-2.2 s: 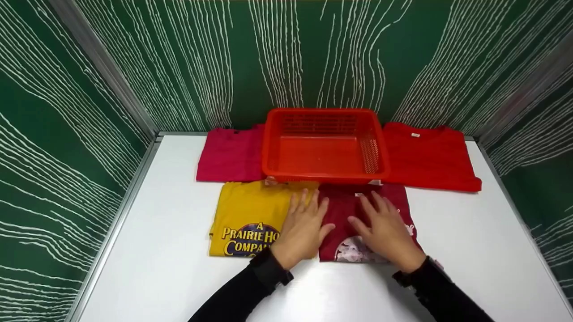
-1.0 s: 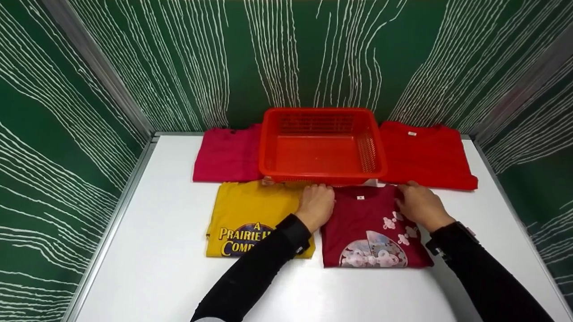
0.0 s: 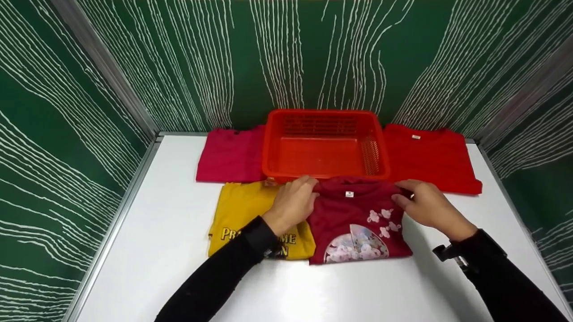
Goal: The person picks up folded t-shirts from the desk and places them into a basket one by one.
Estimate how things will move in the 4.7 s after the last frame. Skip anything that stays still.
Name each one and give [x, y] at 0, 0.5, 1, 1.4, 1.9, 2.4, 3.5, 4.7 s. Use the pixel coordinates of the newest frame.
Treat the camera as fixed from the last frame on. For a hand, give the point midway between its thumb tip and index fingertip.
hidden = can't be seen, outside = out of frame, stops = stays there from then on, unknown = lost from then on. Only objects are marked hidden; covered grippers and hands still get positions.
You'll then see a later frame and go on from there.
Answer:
maroon t-shirt with floral print: [358, 221] [357, 194] [340, 174] [329, 169] [321, 161] [322, 161] [319, 154] [321, 155]
left hand: [328, 189] [327, 174] [309, 153] [298, 141] [295, 125] [296, 125] [296, 144] [308, 132]
right hand: [404, 190] [410, 171] [401, 158] [388, 146] [371, 130] [366, 132] [366, 140] [366, 140]

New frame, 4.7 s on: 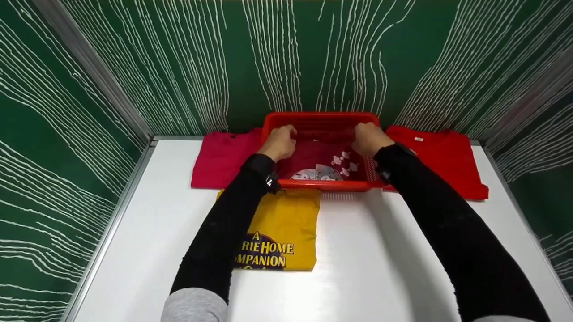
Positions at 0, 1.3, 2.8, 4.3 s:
yellow printed t-shirt: [272, 230] [268, 230] [309, 234] [329, 234]
left hand: [307, 136] [273, 202] [293, 215] [298, 203]
right hand: [367, 144] [315, 219] [346, 221] [376, 199]

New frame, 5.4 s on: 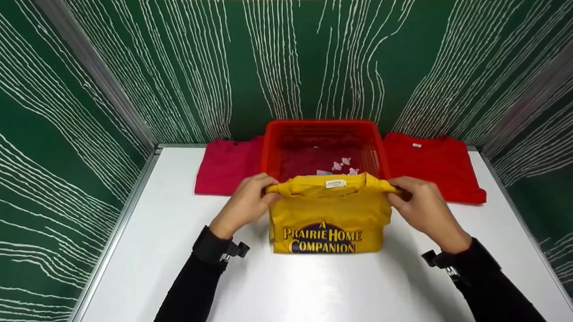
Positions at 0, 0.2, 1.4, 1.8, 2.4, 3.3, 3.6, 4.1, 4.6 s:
yellow printed t-shirt: [329, 215] [328, 200] [325, 168] [323, 166] [324, 161] stops
left hand: [292, 191] [290, 182] [294, 139] [293, 148] [294, 151] [302, 138] [310, 151] [316, 176] [310, 173]
right hand: [396, 189] [399, 182] [379, 134] [375, 147] [373, 145] [357, 140] [358, 155] [357, 179] [360, 177]

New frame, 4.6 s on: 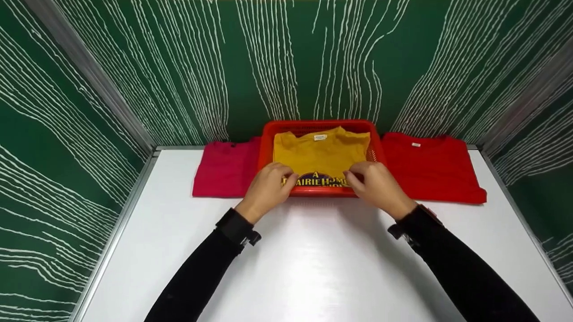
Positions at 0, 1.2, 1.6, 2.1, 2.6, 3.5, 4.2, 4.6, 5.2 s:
pink t-shirt: [227, 168] [228, 172] [228, 194] [230, 210] [230, 211] [244, 230] [282, 241] [309, 240] [324, 244]
left hand: [307, 174] [255, 182] [254, 205] [252, 219] [232, 201] [240, 219] [276, 229] [301, 231] [293, 213]
right hand: [358, 178] [354, 221] [350, 224] [309, 233] [269, 214] [279, 230] [318, 239] [348, 236] [376, 212]

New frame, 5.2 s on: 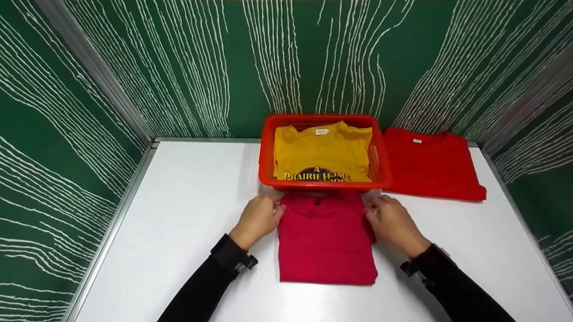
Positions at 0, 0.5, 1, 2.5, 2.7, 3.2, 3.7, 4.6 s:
pink t-shirt: [326, 238] [326, 237] [325, 237] [326, 167] [327, 164] [325, 164] [323, 157] [321, 154]
left hand: [294, 207] [303, 202] [303, 201] [302, 135] [304, 133] [302, 141] [301, 134] [297, 126]
right hand: [377, 208] [365, 201] [370, 200] [376, 128] [375, 129] [367, 135] [368, 130] [367, 125]

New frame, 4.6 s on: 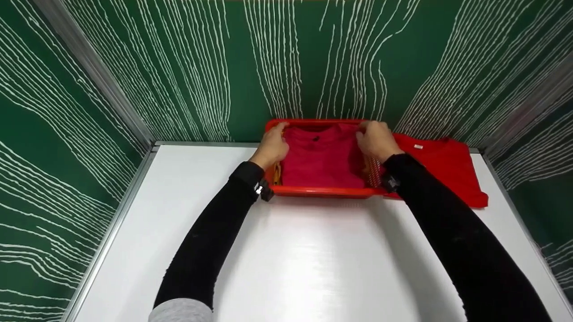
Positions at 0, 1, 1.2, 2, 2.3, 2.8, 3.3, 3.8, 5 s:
red t-shirt: [441, 167] [441, 167] [441, 167] [434, 169] [433, 169] [435, 182] [432, 213] [428, 229] [421, 243]
left hand: [298, 131] [326, 184] [328, 180] [323, 236] [320, 235] [319, 235] [320, 235] [332, 233] [394, 243]
right hand: [368, 131] [353, 183] [363, 173] [433, 179] [431, 172] [428, 190] [427, 221] [430, 231] [440, 223]

